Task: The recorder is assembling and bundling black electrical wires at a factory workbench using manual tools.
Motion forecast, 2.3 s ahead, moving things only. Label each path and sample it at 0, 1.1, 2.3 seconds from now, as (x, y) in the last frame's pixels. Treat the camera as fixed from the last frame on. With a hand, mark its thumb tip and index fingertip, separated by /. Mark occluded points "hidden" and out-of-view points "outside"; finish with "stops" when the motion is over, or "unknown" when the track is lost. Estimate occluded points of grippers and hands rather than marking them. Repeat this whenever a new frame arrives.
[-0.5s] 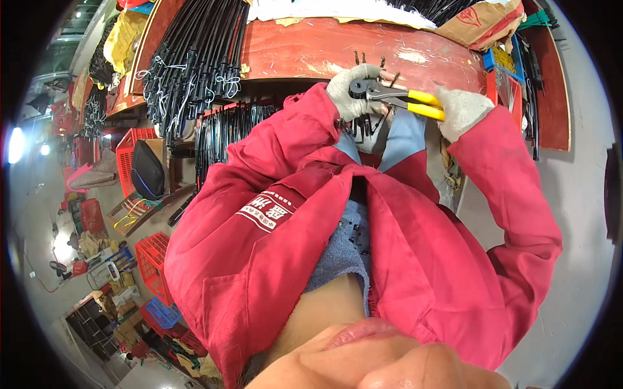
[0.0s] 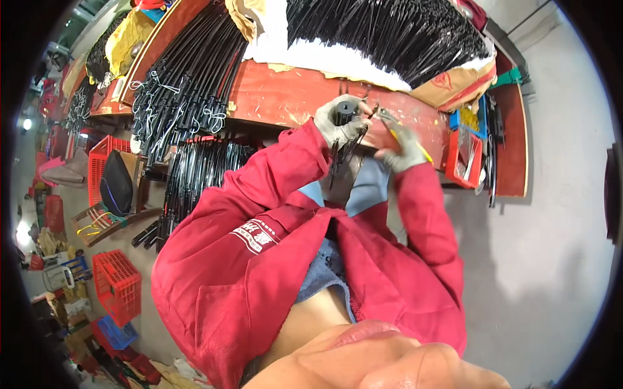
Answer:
black rib bundle with round cap: (344, 126) (356, 151) (359, 148)
left hand: (370, 123)/(367, 108) (370, 164)/(369, 152) (354, 174)/(355, 141)
right hand: (379, 153)/(389, 122) (473, 117)/(476, 117) (345, 196)/(333, 171)

